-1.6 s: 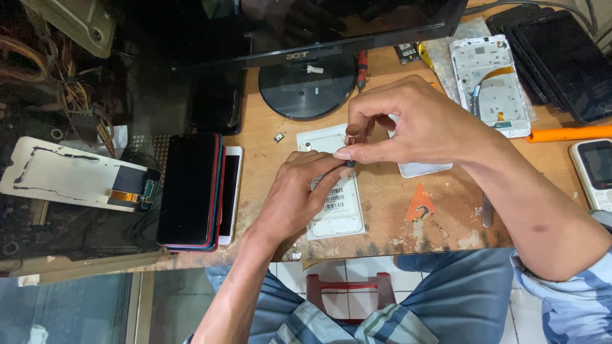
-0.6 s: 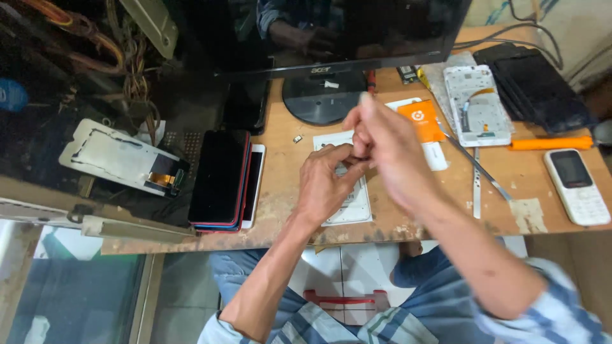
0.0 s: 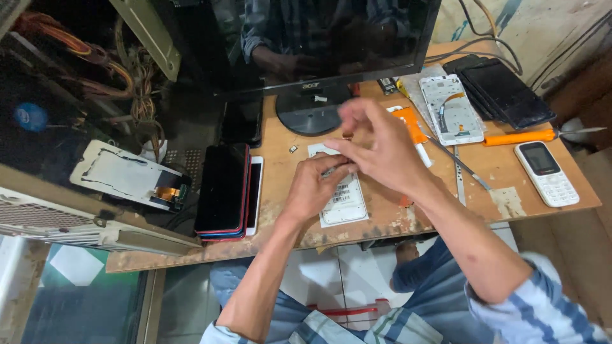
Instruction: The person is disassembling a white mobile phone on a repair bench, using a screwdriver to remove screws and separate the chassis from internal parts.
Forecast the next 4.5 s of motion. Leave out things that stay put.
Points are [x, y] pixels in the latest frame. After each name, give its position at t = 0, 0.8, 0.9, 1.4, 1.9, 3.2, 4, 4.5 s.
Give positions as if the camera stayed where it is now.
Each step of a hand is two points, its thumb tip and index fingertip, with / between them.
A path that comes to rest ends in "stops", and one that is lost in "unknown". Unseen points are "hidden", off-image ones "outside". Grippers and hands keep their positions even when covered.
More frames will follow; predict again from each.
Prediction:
copper-colored precision screwdriver: [348, 147] [360, 147] [361, 145] [349, 154] [351, 145] [357, 144] [357, 156] [357, 153]
left hand: [354, 168]/[358, 163] [365, 169]/[363, 160] [361, 166]/[367, 156] [360, 170]/[351, 168] [362, 167]/[370, 152] [363, 169]/[355, 166] [370, 171]/[369, 163] [364, 174]/[362, 164]
right hand: [333, 147]/[337, 120] [355, 149]/[352, 150] [355, 148]/[352, 151] [345, 157]/[338, 143] [350, 149]/[344, 145] [351, 146]/[351, 138] [345, 152]/[342, 142] [351, 154]/[344, 129]

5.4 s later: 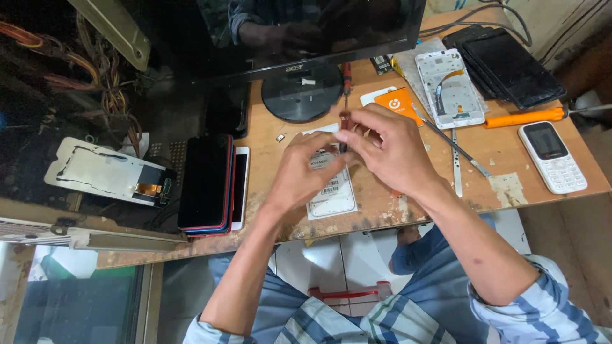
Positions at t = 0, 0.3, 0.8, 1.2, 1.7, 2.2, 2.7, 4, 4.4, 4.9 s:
copper-colored precision screwdriver: [344, 133] [344, 133] [352, 121] [367, 90] [380, 106] [374, 111] [377, 110] [354, 148] [352, 150] [349, 149]
left hand: [346, 157]/[345, 145] [348, 160]/[342, 145] [334, 163]/[339, 149] [278, 133]/[284, 130] [277, 139]/[280, 135] [281, 137]/[282, 135] [285, 136]/[286, 126] [356, 211]/[343, 161] [357, 207]/[344, 161] [350, 167]/[358, 156]
right hand: [341, 136]/[335, 116] [342, 138]/[336, 125] [354, 122]/[349, 94] [364, 91]/[373, 73] [382, 105]/[389, 88] [376, 108]/[383, 93] [379, 108]/[386, 93] [352, 147]/[353, 135] [353, 152]/[351, 139] [346, 153]/[344, 142]

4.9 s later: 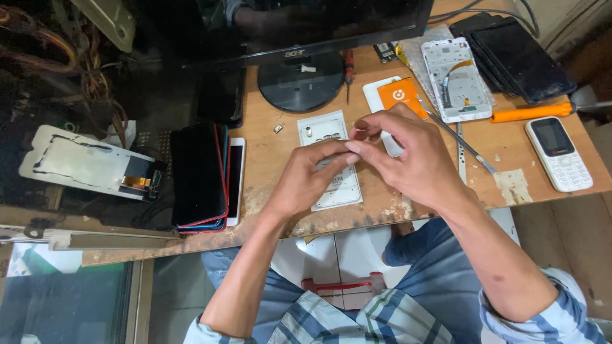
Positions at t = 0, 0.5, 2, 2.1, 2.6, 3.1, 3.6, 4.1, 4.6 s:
copper-colored precision screwdriver: [357, 142] [348, 139] [348, 142] [352, 139] [357, 138] [357, 138] [360, 134] [369, 134] [365, 116]
left hand: [357, 161]/[365, 149] [362, 160]/[350, 152] [366, 164]/[352, 154] [367, 164]/[352, 155] [367, 166]/[360, 149] [363, 164]/[364, 148] [363, 161]/[365, 147] [343, 167]/[349, 143] [337, 153]/[337, 144]
right hand: [354, 146]/[352, 134] [345, 138]/[337, 136] [343, 149]/[342, 130] [345, 143]/[346, 128] [352, 146]/[347, 117] [352, 146]/[349, 119] [354, 141]/[352, 111] [365, 129]/[368, 118] [363, 109]/[367, 98]

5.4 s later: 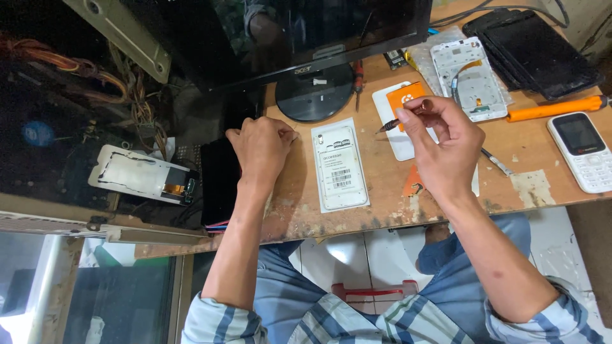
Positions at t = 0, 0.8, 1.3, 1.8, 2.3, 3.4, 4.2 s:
copper-colored precision screwdriver: [402, 118] [388, 139] [365, 158] [364, 163] [358, 170] [357, 164] [348, 166]
left hand: [283, 138]/[290, 138] [321, 150]/[328, 145] [341, 179]/[352, 171] [345, 181]/[357, 174] [350, 188]/[362, 177] [360, 185]/[368, 174] [369, 188]/[360, 172]
right hand: [400, 112]/[408, 106] [386, 134]/[391, 125] [359, 156]/[362, 150] [357, 161]/[360, 154] [350, 172]/[352, 168] [352, 171]/[345, 169] [341, 175]/[332, 176]

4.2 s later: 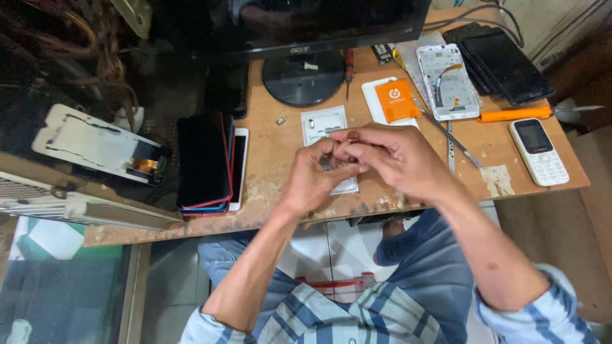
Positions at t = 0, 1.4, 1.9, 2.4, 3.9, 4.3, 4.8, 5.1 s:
copper-colored precision screwdriver: [351, 149] [358, 143] [363, 145] [359, 146] [410, 112] [410, 114] [392, 130] [369, 153]
left hand: [365, 174]/[358, 158] [364, 167]/[367, 158] [364, 172]/[364, 161] [365, 171]/[358, 163] [278, 119]/[280, 116] [277, 118]/[279, 115] [322, 147]/[336, 139] [342, 169]/[358, 160]
right hand: [349, 155]/[338, 156] [355, 149]/[339, 135] [357, 156]/[339, 131] [356, 152]/[350, 138] [412, 112]/[421, 99] [413, 112]/[421, 99] [394, 127]/[401, 112] [371, 153]/[371, 137]

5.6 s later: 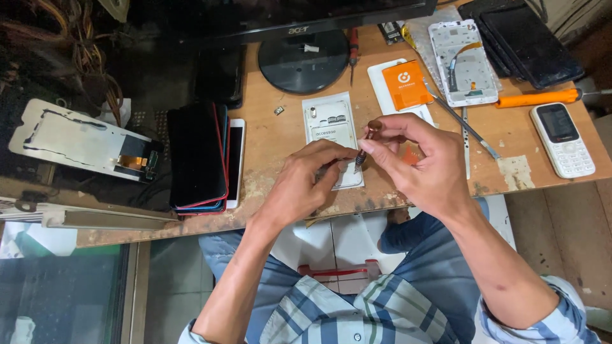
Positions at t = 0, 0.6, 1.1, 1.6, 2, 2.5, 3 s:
left hand: [340, 165]/[356, 155] [343, 164]/[358, 157] [338, 173]/[356, 149] [340, 188]/[360, 142] [341, 185]/[360, 150] [342, 184]/[357, 162] [344, 168]/[355, 154]
right hand: [365, 146]/[370, 132] [368, 143]/[373, 129] [366, 147]/[381, 127] [368, 150]/[384, 127] [370, 149]/[385, 128] [363, 150]/[385, 131] [359, 149]/[378, 142]

